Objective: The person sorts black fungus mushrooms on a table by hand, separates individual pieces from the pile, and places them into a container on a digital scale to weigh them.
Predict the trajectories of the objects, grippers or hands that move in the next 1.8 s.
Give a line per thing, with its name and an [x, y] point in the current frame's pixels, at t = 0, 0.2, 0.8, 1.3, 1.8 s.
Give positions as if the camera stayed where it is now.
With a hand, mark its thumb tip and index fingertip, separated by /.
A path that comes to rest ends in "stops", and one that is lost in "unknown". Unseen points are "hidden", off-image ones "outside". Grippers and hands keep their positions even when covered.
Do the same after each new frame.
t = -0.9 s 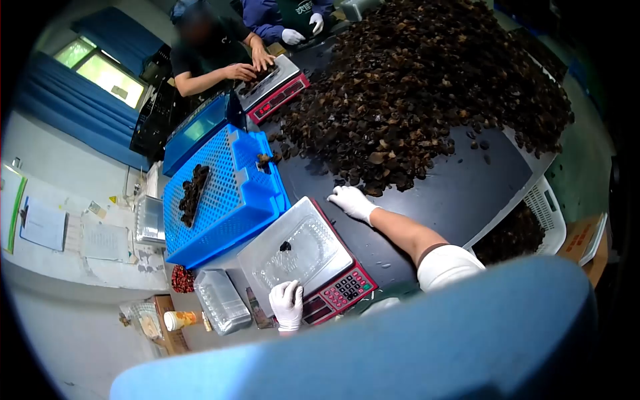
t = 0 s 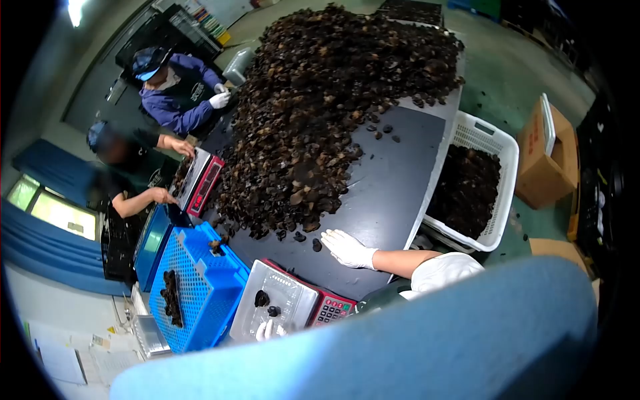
small black fungus piece: hidden hidden hidden [309, 143] [416, 93]
left hand: [280, 327]/[273, 322] [319, 299]/[313, 290] [370, 280]/[347, 267] [372, 277]/[348, 270] [361, 258]/[346, 257]
right hand: [333, 251]/[324, 240] [348, 246]/[344, 240] [352, 153]/[343, 145] [311, 144]/[306, 142] [431, 95]/[414, 85]

